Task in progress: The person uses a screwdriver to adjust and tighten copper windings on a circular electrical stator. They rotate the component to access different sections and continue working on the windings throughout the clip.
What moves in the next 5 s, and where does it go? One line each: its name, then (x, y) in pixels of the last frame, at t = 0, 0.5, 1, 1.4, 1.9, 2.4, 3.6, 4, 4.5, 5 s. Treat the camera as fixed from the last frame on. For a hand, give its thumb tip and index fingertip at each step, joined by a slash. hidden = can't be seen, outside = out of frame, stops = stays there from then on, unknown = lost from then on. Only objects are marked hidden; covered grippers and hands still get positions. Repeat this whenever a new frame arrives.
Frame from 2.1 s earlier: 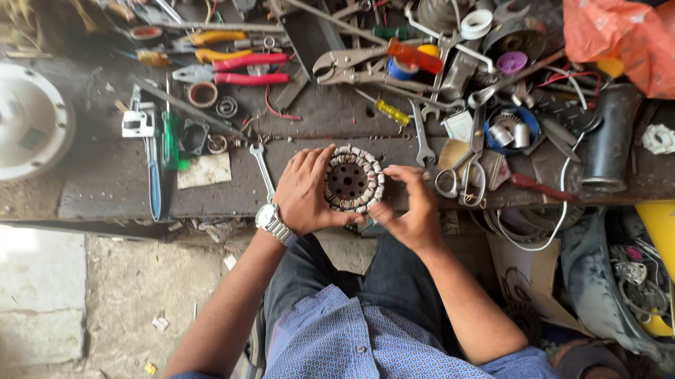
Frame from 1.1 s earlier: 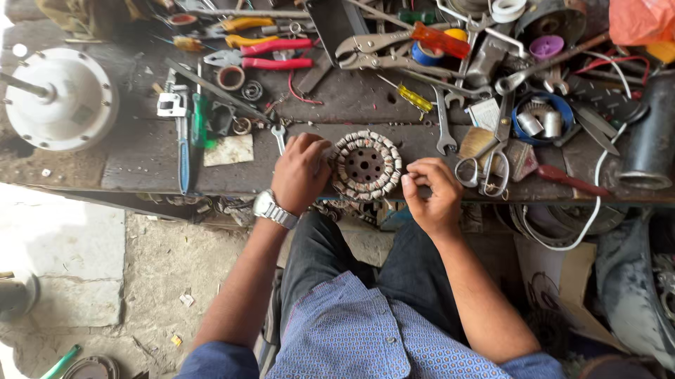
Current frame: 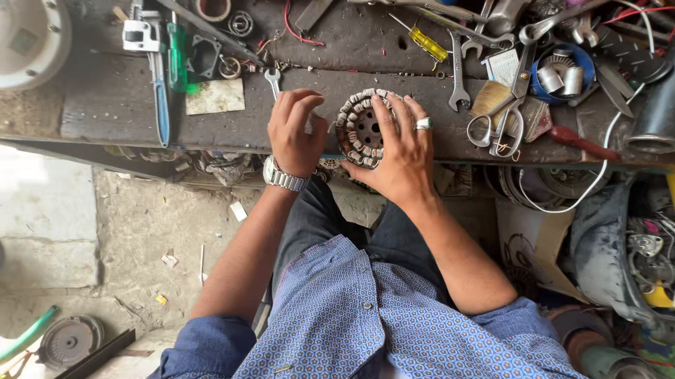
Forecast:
circular wound stator: (368, 128) (386, 120) (405, 94) (392, 95) (373, 108) stops
left hand: (314, 116)/(318, 101) (334, 128)/(336, 110) (339, 126)/(326, 104) (340, 122)/(330, 99) (359, 152)/(333, 102) (367, 142)/(368, 128) (382, 151)/(388, 139) (384, 155)/(385, 146) stops
right hand: (346, 163)/(377, 95) (376, 155)/(387, 109) (455, 75)/(429, 79) (431, 61)/(416, 57) (400, 94)/(409, 92) (454, 87)/(460, 69) (447, 90)/(453, 76) (444, 96)/(453, 78) (438, 92)/(447, 77) (431, 91)/(444, 79)

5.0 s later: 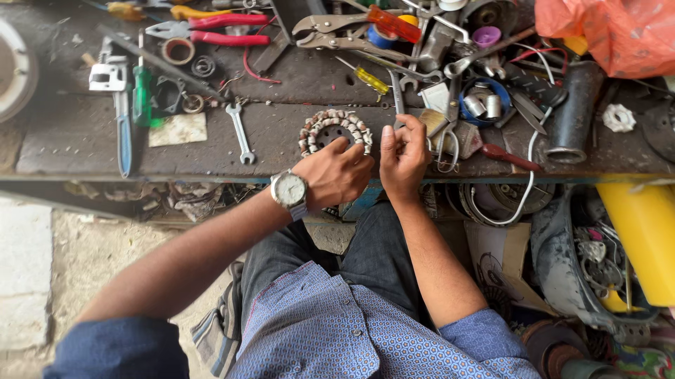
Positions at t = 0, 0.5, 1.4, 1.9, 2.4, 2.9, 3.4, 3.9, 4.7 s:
small yellow screwdriver: (366, 77) (366, 77) (366, 77) (366, 77) (366, 77) (366, 77) (366, 77) (366, 77) (404, 101)
left hand: (348, 181)/(349, 173) (353, 179)/(358, 167) (351, 179)/(351, 173) (345, 175)/(344, 166) (340, 168)/(344, 161) (348, 172)/(347, 167) (333, 173)/(313, 102) (340, 191)/(319, 103) (354, 164)/(310, 124)
right hand: (387, 128)/(397, 118) (371, 129)/(380, 124) (377, 132)/(382, 127) (374, 132)/(378, 128) (373, 131)/(376, 128) (374, 130)/(378, 127) (382, 127)/(384, 127) (369, 130)/(373, 135) (400, 111)/(412, 100)

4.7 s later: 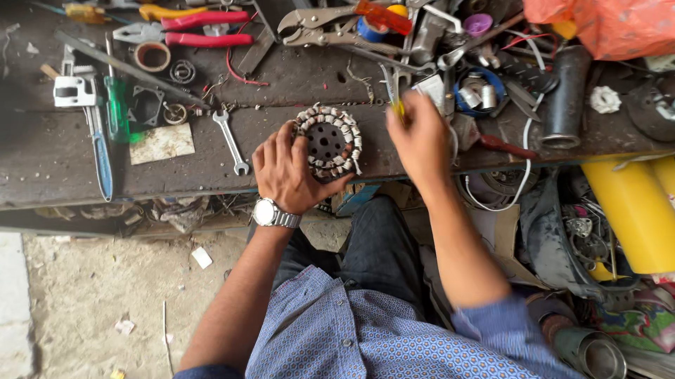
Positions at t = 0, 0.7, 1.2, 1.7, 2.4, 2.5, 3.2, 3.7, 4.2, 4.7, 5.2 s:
circular wound stator: (327, 140) (330, 146) (328, 145) (328, 146) (329, 144) (328, 143) (328, 144) (329, 141) (324, 138) (318, 156) (314, 154)
small yellow screwdriver: (398, 106) (376, 194) (371, 195) (370, 192) (371, 189) (369, 189) (374, 191) (369, 181) (364, 173) (400, 160) (382, 120)
left hand: (350, 173)/(302, 136) (353, 180)/(305, 153) (353, 183)/(304, 154) (353, 180)/(304, 154) (353, 179)/(305, 156) (353, 179)/(305, 155) (353, 178)/(304, 154) (351, 176)/(306, 154) (349, 172)/(300, 149) (332, 195)/(295, 168) (314, 194)/(295, 161)
right hand: (392, 115)/(404, 104) (376, 199)/(377, 185) (372, 200)/(373, 185) (369, 196)/(372, 183) (369, 193)/(372, 180) (370, 193)/(373, 179) (371, 191)/(373, 179) (370, 183)/(372, 167) (366, 176)/(368, 159) (401, 166)/(407, 151) (381, 117)/(385, 109)

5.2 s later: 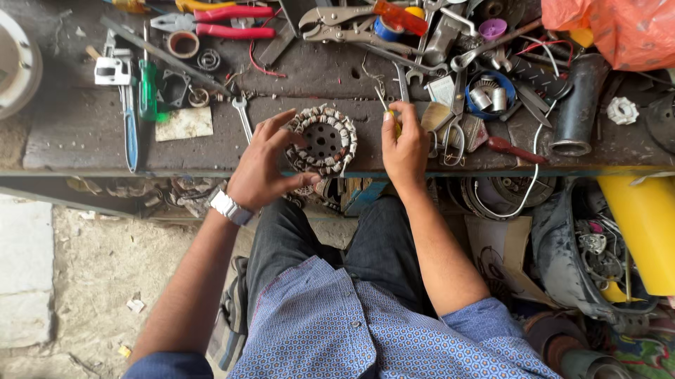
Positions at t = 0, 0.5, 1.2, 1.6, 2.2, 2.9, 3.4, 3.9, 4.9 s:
left hand: (319, 179)/(303, 145) (338, 162)/(337, 163) (341, 157)/(336, 155) (350, 162)/(346, 157) (332, 157)/(336, 150) (338, 160)/(334, 152) (335, 153)/(333, 145) (327, 141)/(323, 139) (340, 146)/(338, 130)

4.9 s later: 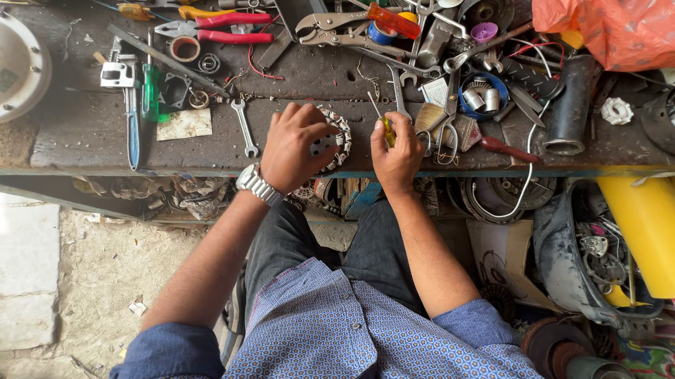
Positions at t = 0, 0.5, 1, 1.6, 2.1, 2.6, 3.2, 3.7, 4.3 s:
small yellow screwdriver: (385, 124) (386, 124) (385, 122) (405, 120) (362, 181) (383, 162) (360, 207) (357, 196) (359, 194)
left hand: (335, 148)/(333, 134) (329, 147)/(325, 140) (334, 153)/(307, 105) (327, 192)/(310, 118) (235, 124)/(195, 94) (234, 116)/(200, 98) (236, 118)/(203, 105) (270, 141)/(230, 109) (264, 132)/(229, 112)
right hand: (381, 121)/(388, 115) (382, 121)/(389, 115) (382, 121)/(388, 115) (398, 124)/(420, 104) (347, 174)/(350, 166) (364, 154)/(368, 149) (349, 205)/(353, 184) (346, 190)/(351, 173) (346, 192)/(347, 183)

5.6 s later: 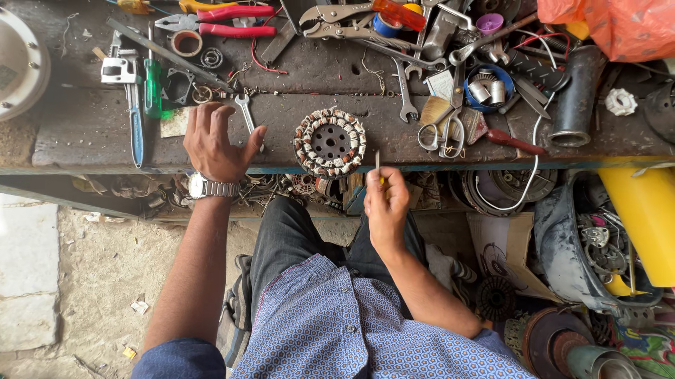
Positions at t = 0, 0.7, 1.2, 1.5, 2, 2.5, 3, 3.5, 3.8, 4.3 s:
small yellow screwdriver: (380, 178) (369, 188) (383, 193) (377, 200) (386, 206) (382, 207) (371, 209) (366, 195) (370, 191) (378, 188)
left hand: (267, 125)/(233, 111) (252, 126)/(226, 116) (118, 159)/(152, 130) (356, 172)/(354, 157) (353, 161)/(355, 157) (352, 157)/(351, 152) (329, 158)/(301, 116) (341, 185)/(315, 119) (342, 183)/(314, 121) (353, 179)/(317, 129)
right hand: (371, 175)/(368, 181) (366, 185)/(359, 190) (378, 194)/(370, 197) (367, 196)/(364, 197) (376, 204)/(373, 204) (373, 206)/(370, 205) (364, 209)/(366, 198) (357, 196)/(358, 181) (362, 191)/(362, 178) (370, 187)/(372, 176)

